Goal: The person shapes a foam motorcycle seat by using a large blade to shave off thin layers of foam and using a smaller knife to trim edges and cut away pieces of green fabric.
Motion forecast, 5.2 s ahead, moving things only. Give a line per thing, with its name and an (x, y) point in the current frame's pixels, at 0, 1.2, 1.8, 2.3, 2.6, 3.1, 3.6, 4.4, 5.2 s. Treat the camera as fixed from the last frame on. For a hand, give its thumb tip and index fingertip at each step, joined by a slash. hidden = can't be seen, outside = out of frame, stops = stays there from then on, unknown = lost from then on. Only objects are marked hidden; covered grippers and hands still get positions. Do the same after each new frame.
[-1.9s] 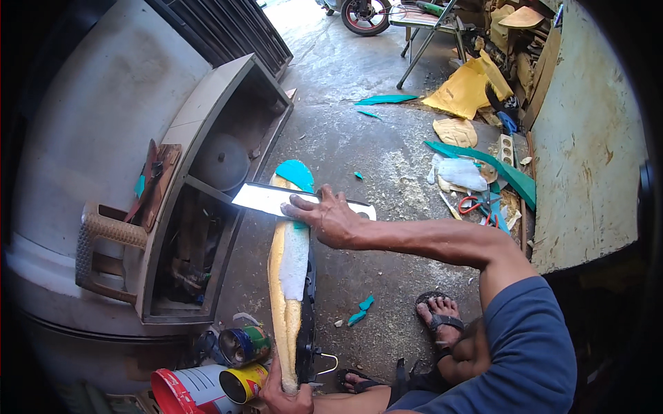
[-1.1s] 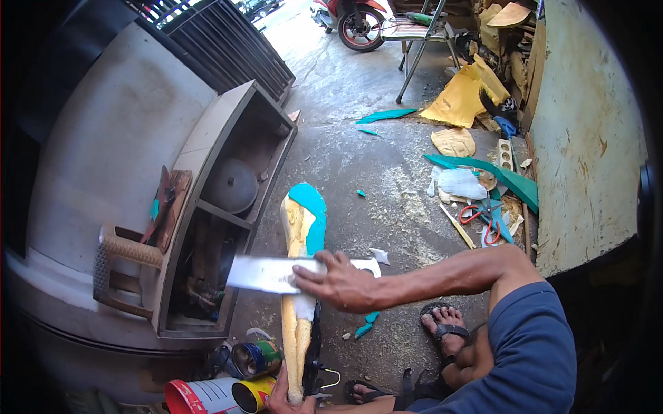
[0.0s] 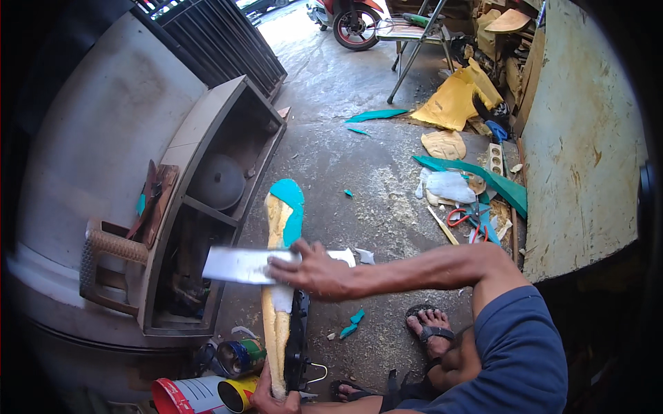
foam motorcycle seat: (282, 285) (274, 287) (276, 294) (270, 289) (270, 292) (267, 292) (283, 288) (285, 288) (292, 282)
large flat metal blade: (275, 266) (264, 307) (260, 279) (261, 307) (264, 331) (258, 294) (288, 220) (286, 244) (294, 226)
left hand: (289, 392)/(272, 362) (286, 394)/(267, 363) (289, 393)/(267, 360) (286, 395)/(260, 359) (287, 396)/(264, 362) (281, 394)/(258, 360) (293, 391)/(269, 357) (297, 389)/(273, 355) (302, 384)/(277, 349)
right hand: (297, 280)/(270, 267) (305, 303)/(262, 311) (299, 282)/(263, 284) (301, 312)/(264, 314) (306, 329)/(264, 337) (306, 297)/(264, 300) (322, 233)/(287, 229) (315, 246)/(280, 249) (319, 231)/(289, 229)

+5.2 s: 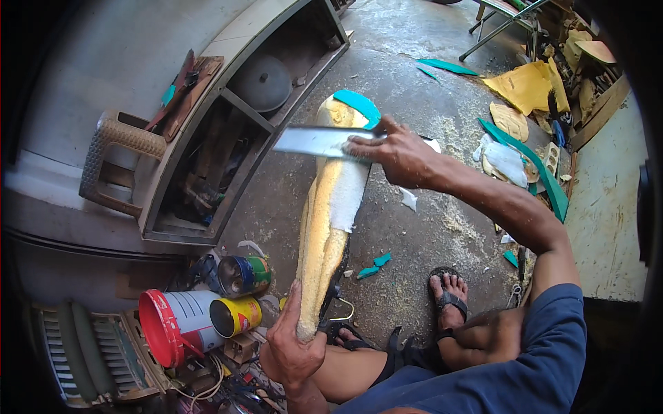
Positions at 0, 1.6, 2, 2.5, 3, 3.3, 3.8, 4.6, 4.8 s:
foam motorcycle seat: (333, 207) (319, 213) (325, 210) (317, 210) (311, 202) (311, 201) (314, 207) (300, 194) (280, 177)
large flat metal blade: (350, 144) (316, 180) (339, 141) (301, 224) (298, 264) (294, 262) (311, 184) (420, 134) (356, 274)
left hand: (315, 332)/(296, 285) (307, 336)/(286, 289) (309, 333)/(289, 285) (311, 333)/(289, 286) (304, 337)/(284, 289) (306, 334)/(286, 289) (305, 330)/(285, 285) (255, 305)/(243, 252) (211, 274)/(208, 208)
right hand: (376, 158)/(343, 146) (351, 189)/(318, 177) (346, 199)/(320, 181) (355, 207)/(319, 200) (346, 231)/(303, 237) (340, 233)/(299, 233) (346, 179)/(312, 166) (423, 190)/(415, 165) (388, 291)/(385, 285)

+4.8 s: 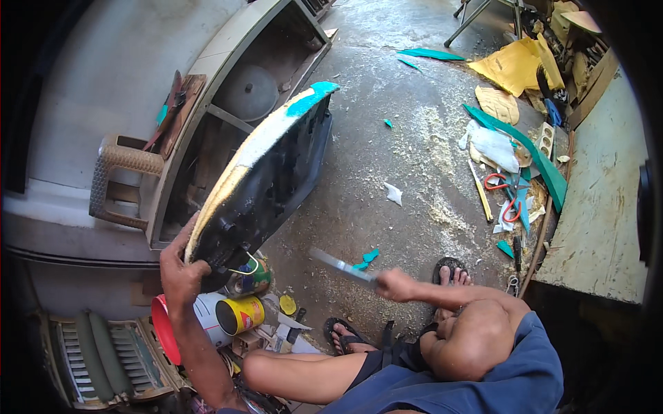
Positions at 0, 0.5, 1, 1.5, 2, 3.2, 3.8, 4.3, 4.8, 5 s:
foam motorcycle seat: (264, 184) (332, 166) (345, 191) (366, 175) stops
large flat metal blade: (350, 270) (442, 104) (438, 187) (404, 143) (416, 171) (408, 144) (432, 217) (422, 196) (408, 160) (418, 199)
left hand: (204, 272)/(200, 217) (314, 284)/(323, 246) (315, 237)/(315, 243) (399, 199)/(378, 182) (405, 194)/(387, 174) (403, 196)/(387, 175) (391, 205)/(375, 183) unknown
right hand: (381, 285)/(379, 280) (449, 120)/(458, 122) (442, 215)/(446, 206) (413, 171)/(417, 167) (431, 199)/(432, 189) (430, 197)/(429, 192) (432, 238)/(433, 226) (427, 223)/(428, 216) (418, 190)/(417, 187) (426, 232)/(426, 226)

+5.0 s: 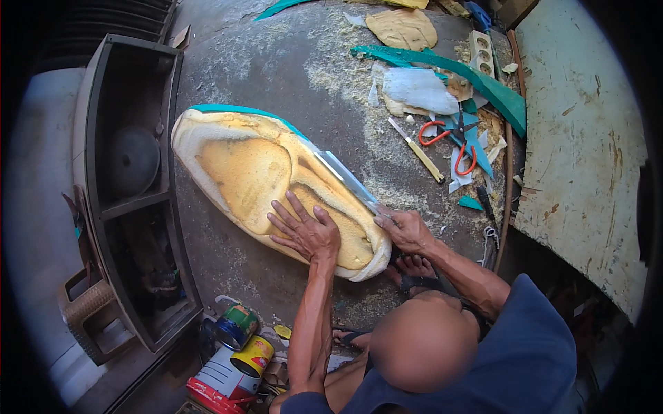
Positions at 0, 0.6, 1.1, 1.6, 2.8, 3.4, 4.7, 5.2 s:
foam motorcycle seat: (280, 188) (284, 188) (289, 213) (291, 223) (290, 226) (238, 211) (292, 193) (288, 194)
large flat metal blade: (354, 184) (406, 182) (401, 198) stops
small knife with yellowish handle: (417, 150) (417, 150) (426, 144) (473, 126) (378, 131) (300, 172) (344, 219) (312, 239)
left hand: (316, 210)/(289, 195) (389, 204)/(369, 208) (372, 278)/(364, 281) (381, 278)/(370, 283) (354, 271)/(344, 241) (258, 272)/(243, 258) (374, 251)/(363, 235) (325, 248)/(306, 247)
right hand: (377, 220)/(376, 207) (416, 219)/(419, 201) (435, 165)/(442, 155) (479, 129)/(478, 131) (389, 140)/(392, 155) (300, 177)/(301, 163) (354, 230)/(355, 219) (332, 244)/(332, 232)

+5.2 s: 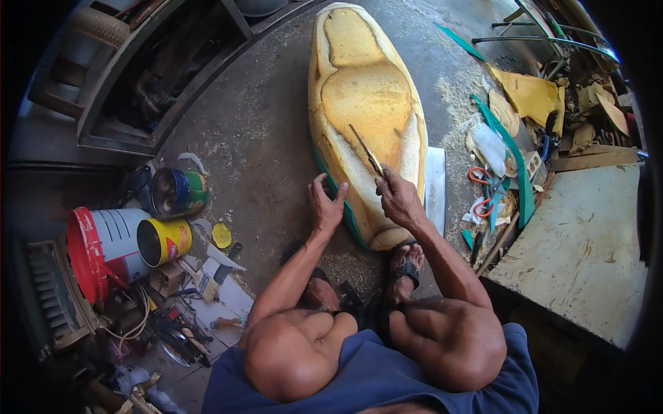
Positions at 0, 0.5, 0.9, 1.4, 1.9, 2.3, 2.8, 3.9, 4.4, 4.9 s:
small knife with yellowish handle: (372, 158) (349, 169) (334, 154) (332, 151) (336, 151) (339, 160) (340, 160) (340, 165) (346, 174) (357, 188)
short green fabric scrap: hidden hidden hidden hidden hidden hidden (315, 139) (285, 142) stops
left hand: (348, 184)/(323, 173) (345, 187)/(330, 177) (342, 192)/(332, 179) (340, 198)/(336, 188) (318, 187)/(319, 181) (305, 163)/(305, 158) (312, 150)/(316, 142) (306, 165)/(305, 154) (322, 168)/(326, 155) (320, 165)/(319, 163)
right hand: (379, 176)/(379, 171) (350, 183)/(345, 167) (339, 166)/(333, 155) (338, 166)/(334, 150) (344, 163)/(338, 158) (347, 165)/(340, 162) (352, 169)/(349, 170) (352, 174)/(354, 178) (358, 184)/(358, 186) (364, 193)/(365, 194)

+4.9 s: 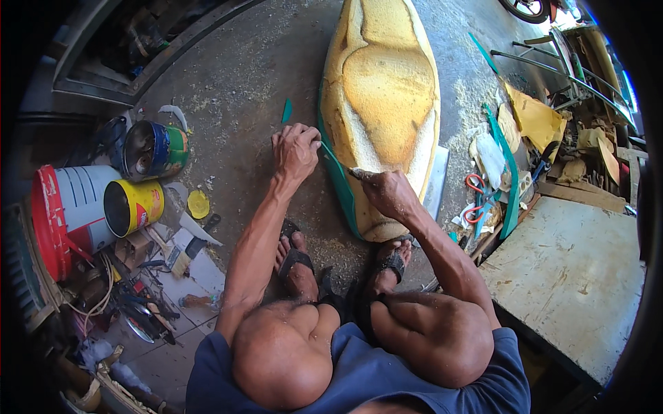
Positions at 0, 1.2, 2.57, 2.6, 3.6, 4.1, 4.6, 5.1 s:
small knife with yellowish handle: (355, 173) (357, 207) (351, 156) (351, 157) (349, 160) (360, 181) (360, 199) (369, 212)
long green fabric strip: (335, 166) (326, 172) (262, 140) stops
left hand: (317, 142)/(317, 140) (306, 140)/(306, 137) (293, 167)/(290, 163) (294, 168)/(292, 164) (308, 151)/(311, 140) (324, 150)/(327, 142) (315, 149)/(314, 144) (312, 149)/(311, 144)
right hand: (363, 180)/(362, 181) (376, 222)/(374, 221) (351, 177)/(343, 162) (352, 178)/(344, 164) (354, 183)/(349, 173) (361, 202)/(357, 194) (363, 215)/(358, 206) (369, 218)/(366, 211)

